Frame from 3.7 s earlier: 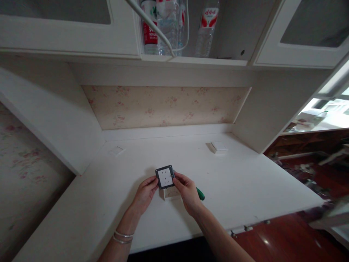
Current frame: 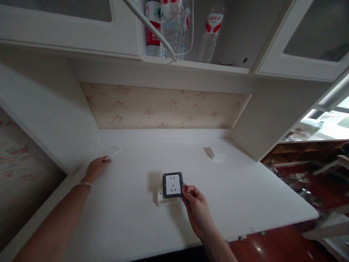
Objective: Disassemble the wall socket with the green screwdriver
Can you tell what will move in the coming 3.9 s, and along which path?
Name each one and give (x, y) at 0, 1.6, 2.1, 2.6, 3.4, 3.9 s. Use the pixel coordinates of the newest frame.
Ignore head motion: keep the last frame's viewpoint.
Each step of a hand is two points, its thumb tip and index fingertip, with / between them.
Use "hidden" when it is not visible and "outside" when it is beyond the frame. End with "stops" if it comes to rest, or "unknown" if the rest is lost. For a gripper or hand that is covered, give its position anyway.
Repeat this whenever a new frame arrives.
white socket module with dark rim: (173, 185) (124, 149) hidden hidden (118, 144) (118, 144)
open white mounting box: (165, 198) (165, 198) (165, 198) (165, 198) (146, 157) (133, 143)
left hand: (108, 159)/(107, 158) (123, 153)/(122, 156) unknown
right hand: (184, 189)/(188, 194) (197, 197)/(197, 198) (196, 196)/(195, 198) (196, 196)/(195, 198) (193, 199)/(192, 193) (190, 199)/(190, 193)

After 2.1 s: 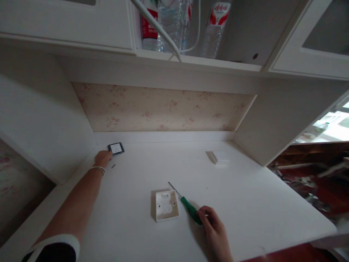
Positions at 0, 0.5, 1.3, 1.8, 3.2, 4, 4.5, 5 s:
open white mounting box: (167, 205) (167, 205) (144, 162) (130, 147) stops
dark switch body in white box: (220, 158) (220, 158) (220, 158) (220, 158) (220, 158) (220, 157) (200, 167) (165, 195)
white switch cover frame: (220, 155) (220, 155) (220, 155) (220, 155) (220, 155) (221, 155) (201, 165) (166, 194)
right hand: (200, 212)/(199, 213) (200, 212)/(199, 213) (196, 215)/(195, 207) (193, 215)/(193, 206) (216, 172)/(219, 168) (216, 162)/(228, 156) (201, 173)/(210, 164) (167, 213)/(177, 193)

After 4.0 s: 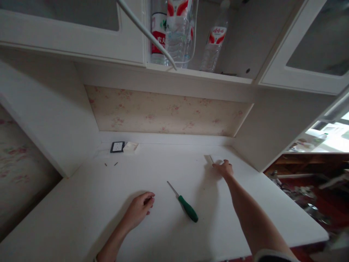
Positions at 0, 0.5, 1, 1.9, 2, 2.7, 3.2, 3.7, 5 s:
dark switch body in white box: (218, 160) (198, 168) (164, 191) (161, 201) stops
white switch cover frame: (218, 158) (198, 166) (164, 190) (161, 200) (161, 200) (148, 181) (139, 161) (143, 151) (144, 150)
white switch rocker: hidden hidden (167, 188) (165, 197) stops
white switch rocker: hidden hidden (161, 191) (158, 199) stops
left hand: (154, 198)/(156, 197) (156, 201)/(156, 193) (160, 212)/(151, 184) (157, 216)/(155, 189) (157, 216)/(154, 189) (146, 189)/(139, 177) (142, 168)/(132, 166) (147, 156)/(137, 155) (158, 213)/(156, 188)
right hand: (214, 164)/(225, 160) (198, 173)/(208, 166) (165, 206)/(175, 189) (172, 211)/(173, 201) (171, 211)/(173, 201) (175, 212)/(175, 204) (176, 215)/(174, 211) (174, 214)/(172, 212) (192, 207)/(192, 201)

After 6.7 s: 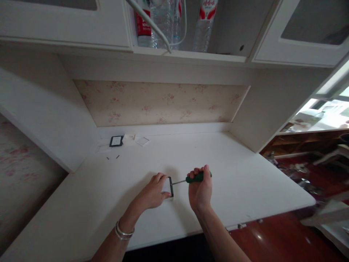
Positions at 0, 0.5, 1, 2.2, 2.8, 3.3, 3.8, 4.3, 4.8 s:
green screwdriver: (193, 178) (197, 184) (195, 179) (196, 181) (196, 187) (197, 190) (195, 193) (195, 192) (186, 185)
white switch rocker: (167, 185) (167, 186) (168, 186) (168, 187) (168, 188) (155, 171) (148, 165) (142, 159) (136, 153)
left hand: (170, 195)/(170, 179) (170, 195)/(170, 179) (170, 195)/(170, 179) (171, 197)/(170, 180) (171, 199)/(171, 181) (158, 175)/(155, 165) (143, 161)/(141, 157) (139, 160)/(140, 157) (161, 201)/(159, 181)
right hand: (206, 167)/(202, 171) (209, 174)/(205, 179) (202, 169)/(200, 174) (203, 181)/(202, 176) (202, 179)/(200, 182) (206, 185)/(203, 188) (204, 190)/(200, 190) (202, 191)/(199, 189) (190, 179)/(189, 182)

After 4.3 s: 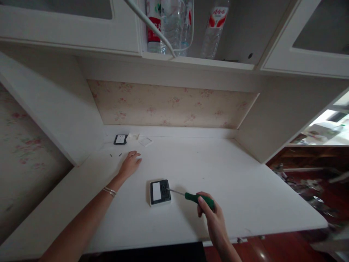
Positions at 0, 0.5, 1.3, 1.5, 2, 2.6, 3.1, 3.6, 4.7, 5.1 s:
green screwdriver: (193, 197) (184, 190) (187, 191) (185, 193) (190, 192) (192, 190) (199, 187) (192, 178) (168, 172) (169, 171)
white switch rocker: (143, 158) (138, 153) stops
white switch rocker: (156, 191) (157, 191) (156, 189) (155, 190) (145, 168) hidden hidden (147, 148) stops
left hand: (141, 159)/(142, 156) (158, 203)/(158, 182) (158, 201)/(162, 181) (159, 200)/(162, 183) (150, 174)/(148, 162) (148, 156)/(153, 151) (150, 153)/(152, 150) (158, 196)/(159, 176) (162, 200)/(161, 180) (161, 201)/(160, 180)
right hand: (200, 198)/(198, 195) (188, 183)/(187, 187) (195, 187)/(192, 191) (194, 188)/(190, 192) (198, 190)/(195, 191) (200, 191)/(196, 189) (210, 190)/(204, 187) (203, 164)/(201, 167) (162, 160)/(165, 161) (166, 165)/(169, 158)

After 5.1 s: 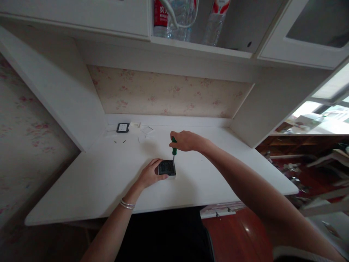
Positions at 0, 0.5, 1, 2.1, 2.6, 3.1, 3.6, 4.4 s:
right hand: (172, 144)/(173, 140) (171, 148)/(175, 142) (170, 147)/(175, 144) (174, 150)/(170, 147) stops

